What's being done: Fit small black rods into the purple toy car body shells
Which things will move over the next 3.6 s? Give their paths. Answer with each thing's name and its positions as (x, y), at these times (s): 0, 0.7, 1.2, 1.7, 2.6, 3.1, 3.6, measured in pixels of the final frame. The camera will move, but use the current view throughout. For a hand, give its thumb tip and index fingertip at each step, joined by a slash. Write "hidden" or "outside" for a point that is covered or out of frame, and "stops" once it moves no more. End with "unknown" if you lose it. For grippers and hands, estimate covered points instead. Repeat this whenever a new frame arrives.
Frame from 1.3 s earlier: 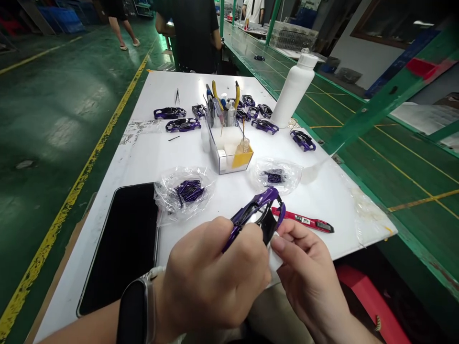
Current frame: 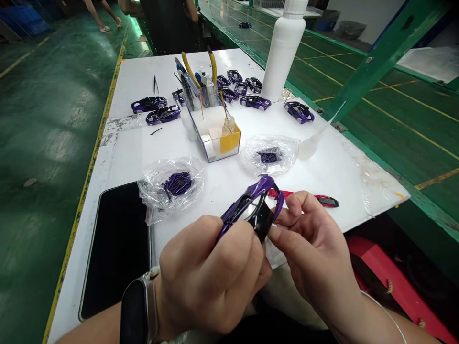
purple toy car body shell: (250, 212) (252, 210) (254, 215) (249, 210) (253, 222) (262, 221) (264, 221)
white wiping cloth: (274, 248) (279, 246) (301, 247) (292, 217) (193, 184) stops
left hand: (258, 243)/(254, 243) (254, 238)/(256, 235) (251, 235)/(253, 240) (235, 227)/(237, 242) (237, 249)/(232, 266) (244, 261)/(249, 263) (245, 262)/(246, 265)
right hand: (267, 230)/(297, 222) (262, 226)/(285, 217) (309, 221)/(341, 224) (313, 177)/(329, 176) (261, 224)/(266, 182) (267, 218)/(273, 180) (268, 222)/(274, 179)

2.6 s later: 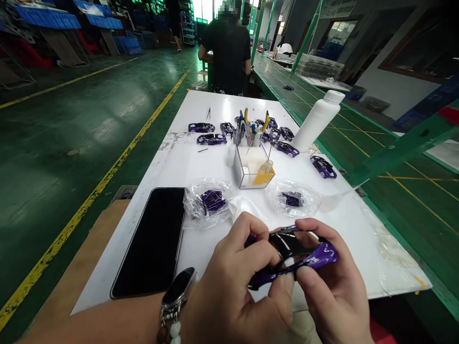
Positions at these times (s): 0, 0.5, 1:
left hand: (276, 272)/(273, 285) (278, 285)/(285, 287) (278, 287)/(283, 289)

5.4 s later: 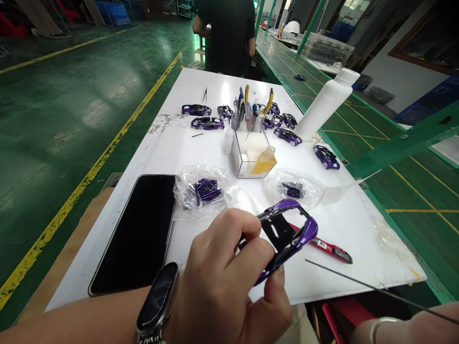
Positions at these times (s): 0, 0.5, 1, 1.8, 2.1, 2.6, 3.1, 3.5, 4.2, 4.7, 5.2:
purple toy car body shell: (281, 237) (282, 240) (279, 233) (287, 235) (304, 252) (303, 252) (305, 262) (319, 276) (328, 288) (317, 233) (289, 250)
thin applicator stick: hidden hidden (333, 133) (275, 142) stops
left hand: (266, 263)/(267, 272) (265, 270)/(275, 273) (265, 264)/(265, 269) (267, 264)/(269, 273) (283, 285)/(283, 291) (284, 282)/(284, 282) (292, 291)/(292, 272) (304, 309)/(310, 293) (312, 325)/(323, 304) (322, 274)/(290, 222) (314, 288)/(285, 243)

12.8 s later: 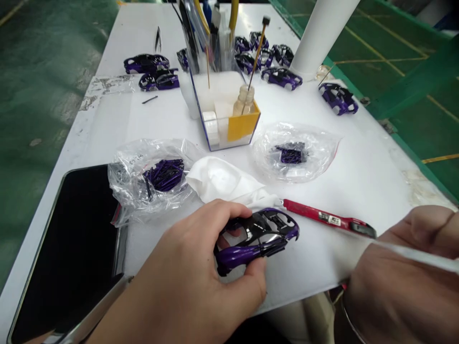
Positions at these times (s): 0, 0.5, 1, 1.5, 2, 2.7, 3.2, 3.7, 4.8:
purple toy car body shell: (256, 239) (276, 266) (275, 259) (271, 265) (285, 268) stops
red utility knife: (327, 218) (327, 218) (327, 218) (327, 218) (327, 218) (345, 210) (370, 264) (350, 261) (353, 268)
small black rod: hidden hidden hidden hidden (269, 254) (262, 251) (268, 265) (273, 270) (278, 277)
left hand: (254, 253)/(255, 221) (261, 295)/(276, 248) (246, 285)/(269, 255) (266, 295)/(263, 251) (277, 266)/(276, 253) (283, 279)/(261, 262) (279, 287)/(271, 287) (280, 304)/(277, 293) (292, 303)/(276, 299)

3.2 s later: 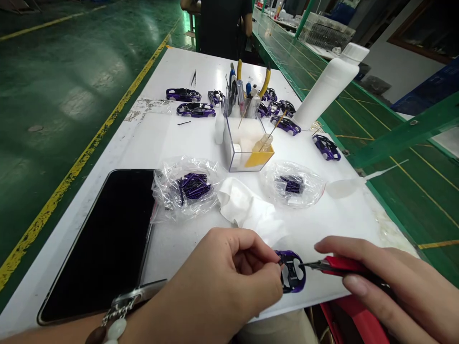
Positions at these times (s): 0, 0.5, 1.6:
red utility knife: (349, 269) (336, 267) (338, 270)
small black rod: (280, 262) (282, 268) (288, 270)
left hand: (289, 276)/(282, 278) (288, 292)/(286, 284) (298, 286)/(286, 286)
right hand: (341, 278)/(321, 248) (332, 278)/(309, 256) (343, 279)/(318, 262)

